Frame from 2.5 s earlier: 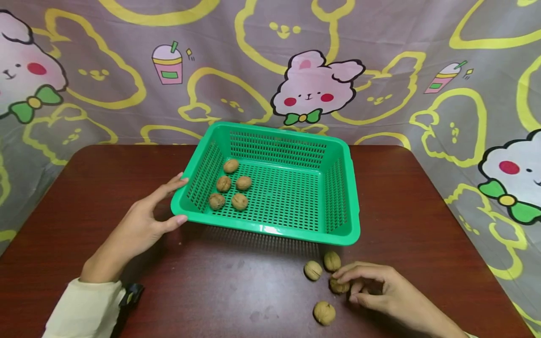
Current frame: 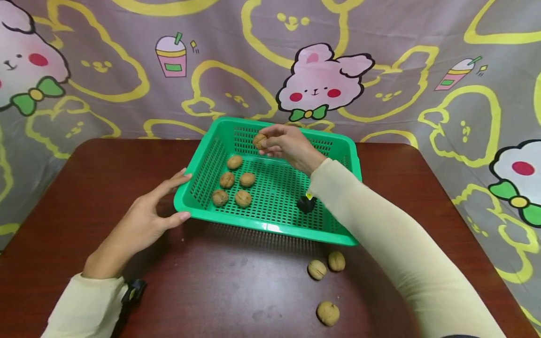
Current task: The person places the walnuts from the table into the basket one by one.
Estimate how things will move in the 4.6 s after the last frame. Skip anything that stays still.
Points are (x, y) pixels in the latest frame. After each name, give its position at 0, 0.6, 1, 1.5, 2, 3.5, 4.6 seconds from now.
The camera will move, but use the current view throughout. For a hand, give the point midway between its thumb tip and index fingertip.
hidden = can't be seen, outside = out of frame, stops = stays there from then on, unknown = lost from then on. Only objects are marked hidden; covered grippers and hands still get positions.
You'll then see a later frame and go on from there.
brown walnut: (260, 142) (248, 165) (248, 167) (247, 165) (245, 167) (249, 163) (249, 163)
right hand: (259, 139) (252, 159) (251, 158) (247, 160) (243, 165) (355, 238) (343, 270)

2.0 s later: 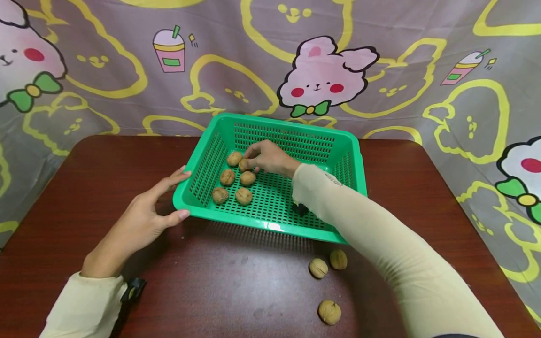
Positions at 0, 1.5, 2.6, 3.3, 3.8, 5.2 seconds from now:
tan walnut: (338, 259) (338, 259) (339, 259) (360, 259) (389, 199) (265, 184)
right hand: (243, 162) (358, 238) (345, 270) (356, 261) (386, 198) (260, 183)

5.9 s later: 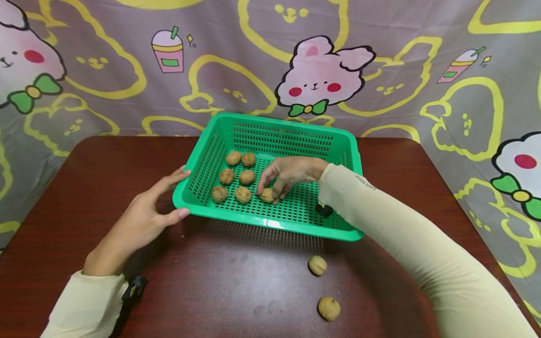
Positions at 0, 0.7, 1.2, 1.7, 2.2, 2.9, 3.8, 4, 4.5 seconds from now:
pale walnut: (317, 265) (317, 265) (317, 265) (317, 265) (317, 265) (316, 266) (318, 279) (315, 274) (290, 172)
right hand: (265, 195) (264, 195) (270, 179) (316, 198) (347, 265) (324, 272) (315, 283) (313, 276) (289, 171)

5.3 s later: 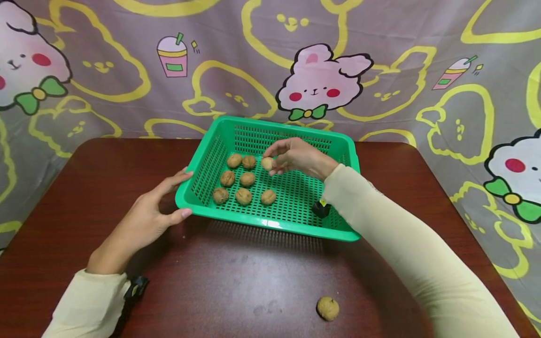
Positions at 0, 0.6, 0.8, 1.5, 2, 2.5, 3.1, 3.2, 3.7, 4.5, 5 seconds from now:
pale walnut: (269, 163) (270, 177) stops
large golden walnut: (328, 308) (328, 308) (328, 308) (328, 308) (328, 308) (328, 308) (326, 307) (327, 307) (321, 297) (288, 207) (268, 146)
right hand: (268, 160) (268, 175) (267, 176) (274, 166) (296, 181) (335, 279) (327, 303) (325, 305) (318, 302) (285, 207) (266, 142)

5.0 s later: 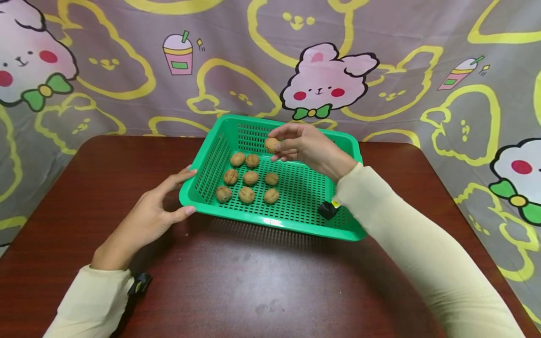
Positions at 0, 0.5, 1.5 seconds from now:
large golden walnut: (272, 145) (274, 155) (275, 163)
right hand: (271, 141) (273, 152) (272, 160)

